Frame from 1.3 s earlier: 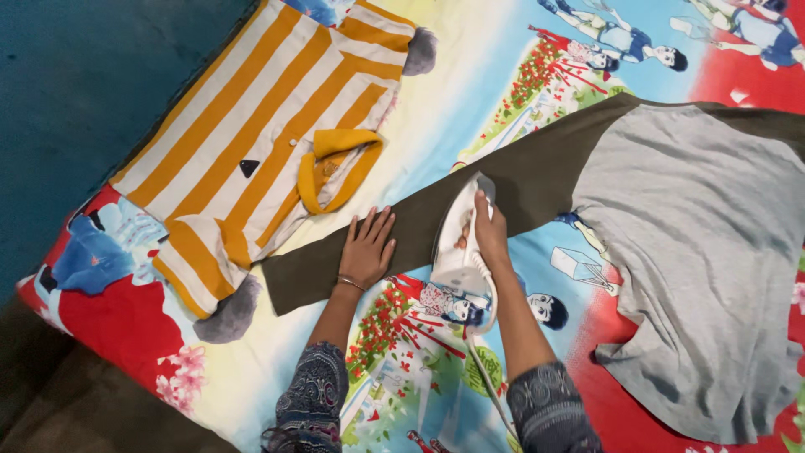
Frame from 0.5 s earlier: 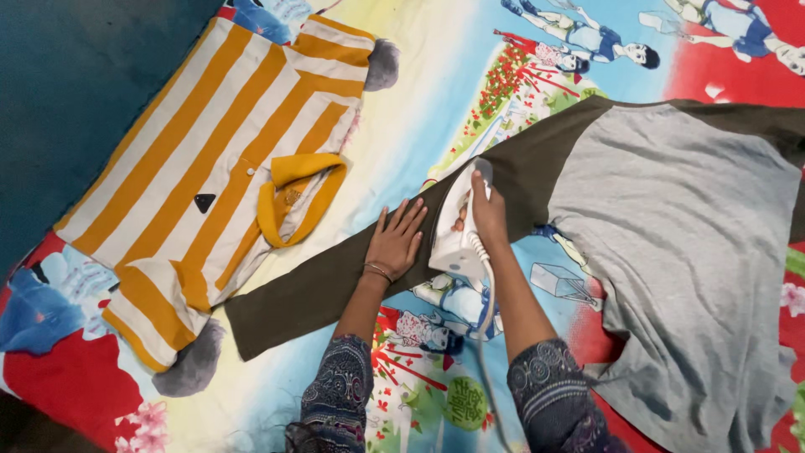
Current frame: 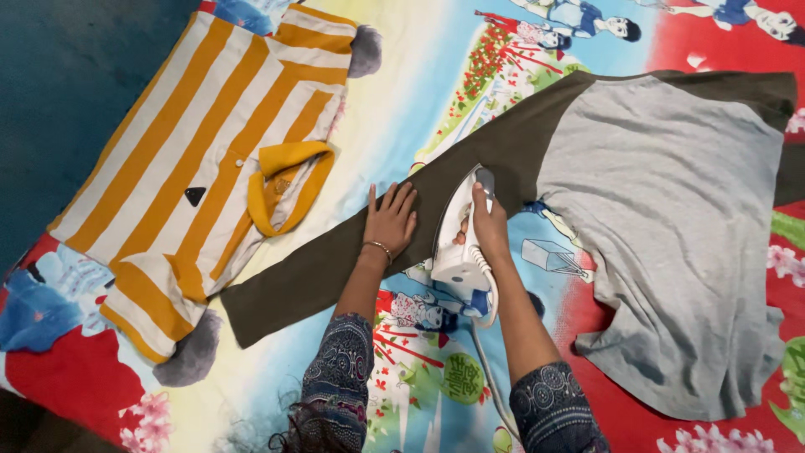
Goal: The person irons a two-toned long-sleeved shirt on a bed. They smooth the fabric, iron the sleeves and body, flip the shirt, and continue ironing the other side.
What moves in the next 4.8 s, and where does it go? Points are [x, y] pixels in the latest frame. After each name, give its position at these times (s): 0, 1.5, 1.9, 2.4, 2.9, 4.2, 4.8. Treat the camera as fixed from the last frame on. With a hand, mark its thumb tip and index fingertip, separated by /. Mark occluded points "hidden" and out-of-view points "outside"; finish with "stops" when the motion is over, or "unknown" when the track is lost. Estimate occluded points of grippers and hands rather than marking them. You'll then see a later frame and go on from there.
white corded clothes iron: [462, 232] [503, 188] [513, 169] [517, 174] [516, 189] [517, 207] [501, 186]
left hand: [413, 216]/[412, 192] [439, 206]/[454, 174] [436, 201]/[452, 176] [434, 204]/[451, 171] [438, 200]/[446, 174] [441, 195]/[447, 177] [440, 199]/[445, 183]
right hand: [478, 183]/[468, 206] [518, 139]/[507, 161] [525, 119]/[515, 142] [531, 126]/[520, 150] [528, 143]/[517, 166] [527, 166]/[515, 191] [502, 140]/[495, 165]

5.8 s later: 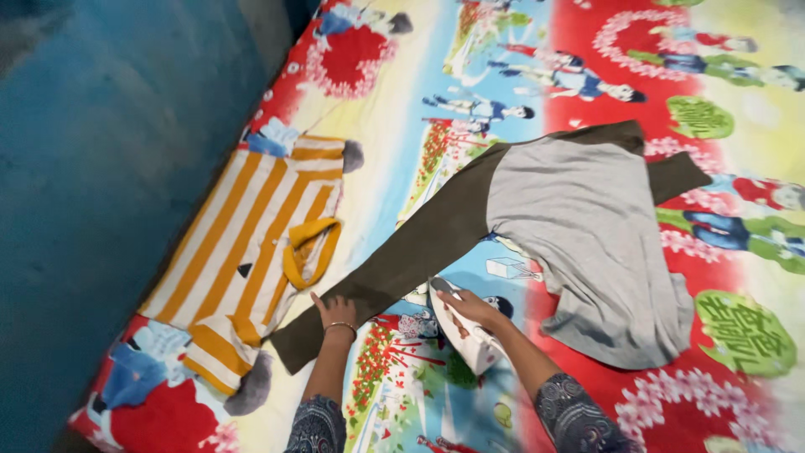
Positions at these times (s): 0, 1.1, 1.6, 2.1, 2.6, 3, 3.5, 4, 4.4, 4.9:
white corded clothes iron: [463, 327] [755, 329] [753, 321] [763, 333] [798, 320] stops
grey shirt with long olive sleeves: [579, 226] [518, 229] [490, 232] [502, 236] [533, 233] [548, 231] [515, 229] [521, 237] [567, 268] [572, 267]
left hand: [353, 318]/[349, 299] [612, 333]/[611, 310] [625, 344]/[625, 324] [599, 340]/[596, 323] [512, 319]/[507, 302] [483, 343]/[478, 322] [519, 335]/[497, 306] [543, 342]/[529, 335] [629, 402]/[628, 397] [566, 331]/[564, 332]
right hand: [441, 290]/[448, 308] [746, 369]/[769, 351] [746, 337]/[766, 329] [758, 345]/[786, 347] [605, 360]/[608, 338] [588, 358]/[592, 351] outside [636, 293]/[651, 283] [777, 228]/[783, 229] [690, 219]/[705, 207]

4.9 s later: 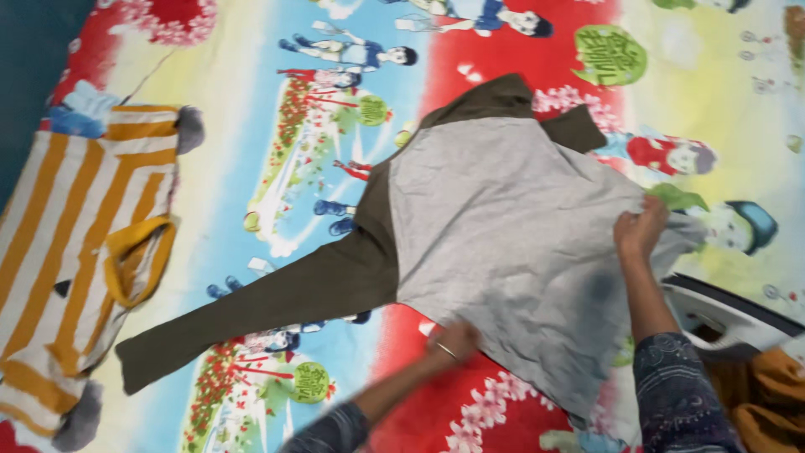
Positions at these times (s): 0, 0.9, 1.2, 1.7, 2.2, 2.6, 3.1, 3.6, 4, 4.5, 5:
grey shirt with long olive sleeves: [509, 239] [475, 167] [384, 151] [351, 218] [374, 245] [402, 237] [409, 243] [382, 218] [368, 252] [382, 280] [377, 301]
left hand: [473, 339]/[473, 339] [372, 280]/[363, 269] [326, 295]/[322, 282] [253, 366]/[241, 350] [324, 196]/[318, 176] [336, 135]/[330, 133] [301, 166]/[287, 153] [211, 327]/[218, 300] [200, 367]/[188, 364] [176, 440]/[175, 421] [375, 379]/[379, 370]
right hand: [626, 208]/[645, 194] [437, 134]/[434, 125] [367, 122]/[361, 112] [289, 180]/[278, 165] [485, 145]/[482, 134] [560, 87]/[563, 87] [478, 148]/[483, 129] [437, 265]/[431, 245] [361, 315]/[352, 296] [411, 339]/[410, 318] [519, 398]/[535, 401]

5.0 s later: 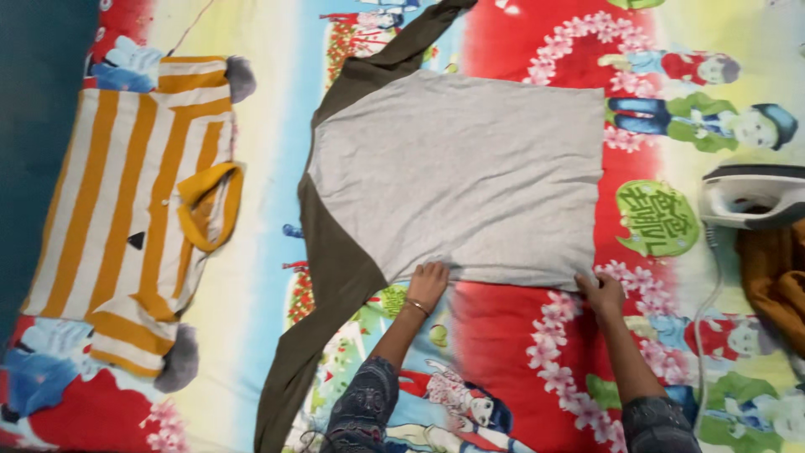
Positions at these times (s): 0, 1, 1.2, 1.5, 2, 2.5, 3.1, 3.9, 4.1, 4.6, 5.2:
white corded clothes iron: [755, 196] [755, 196] [755, 196] [755, 196] [755, 196] [731, 209] [661, 204] [411, 222] [372, 220] [345, 200] [342, 189]
grey shirt with long olive sleeves: [465, 182] [464, 192] [457, 191] [460, 197] [483, 210] [483, 210] [483, 210] [483, 210] [483, 210] [456, 166] [454, 166]
left hand: [443, 281]/[445, 273] [326, 255]/[318, 262] [312, 267]/[303, 264] [399, 280]/[407, 268] [543, 249]/[556, 242] [648, 235]/[661, 227] [658, 241]/[637, 224] [411, 215]/[409, 215] [332, 211]/[331, 206] [332, 201]/[325, 207] [326, 208]/[321, 213]
right hand: [574, 271]/[586, 274] [437, 286]/[430, 263] [441, 294]/[434, 273] [482, 305]/[479, 289] [669, 263]/[705, 251] [707, 229]/[727, 225] [676, 201]/[663, 203] [424, 200]/[414, 199] [377, 191]/[374, 196] [347, 181]/[346, 188] [343, 167]/[344, 172]

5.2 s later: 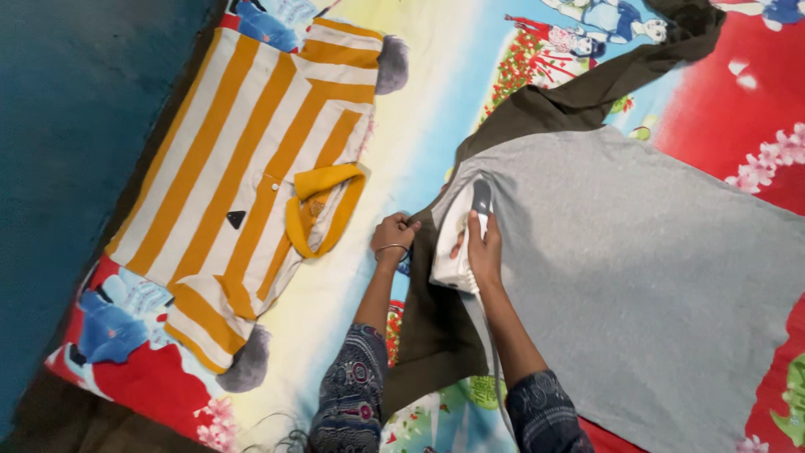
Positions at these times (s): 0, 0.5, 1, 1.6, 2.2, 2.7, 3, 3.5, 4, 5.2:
white corded clothes iron: [462, 237] [474, 245] [482, 220] [490, 211] [505, 221] [510, 231] [516, 212] [521, 217] [526, 224] [538, 204]
left hand: [419, 225]/[409, 227] [460, 183]/[441, 176] [465, 153]/[456, 151] [465, 149]/[455, 148] [481, 188]/[488, 165] [477, 188]/[486, 166] stops
right hand: [474, 213]/[468, 214] [485, 224]/[477, 227] [495, 202]/[486, 206] [506, 184]/[498, 188] [523, 191]/[514, 197] [529, 205]/[519, 209] [537, 181]/[526, 187] [540, 188]/[530, 194] [545, 194]/[536, 199] [559, 174]/[548, 183]

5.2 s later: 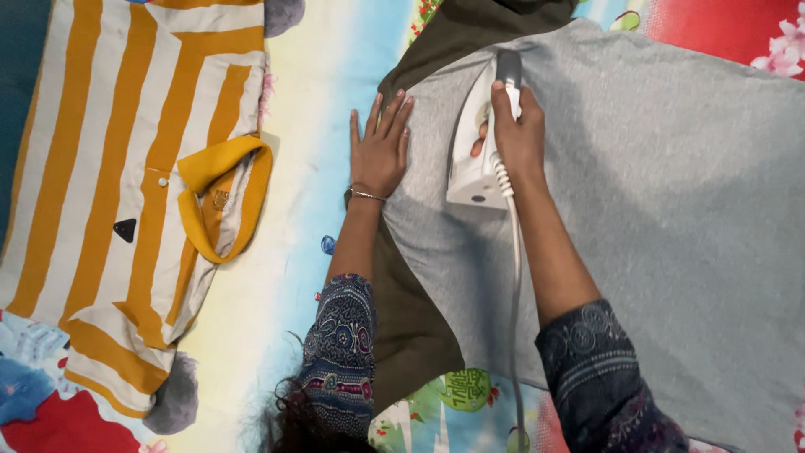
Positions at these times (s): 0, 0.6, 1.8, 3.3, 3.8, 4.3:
white corded clothes iron: [487, 133] [516, 188] [512, 187] [431, 262] [504, 321] [520, 302]
grey shirt with long olive sleeves: [604, 214] [604, 214] [615, 236] [613, 238] [615, 245] [618, 255]
left hand: [404, 131]/[409, 98] [457, 166]/[457, 127] [412, 144]/[393, 117] [350, 259]/[341, 269] [357, 254]/[339, 254] [463, 243]/[461, 210]
right hand: [496, 84]/[490, 101] [540, 138]/[528, 153] [518, 145]/[506, 154] [413, 228]/[416, 233] [507, 294]/[498, 294] [533, 264]/[523, 269]

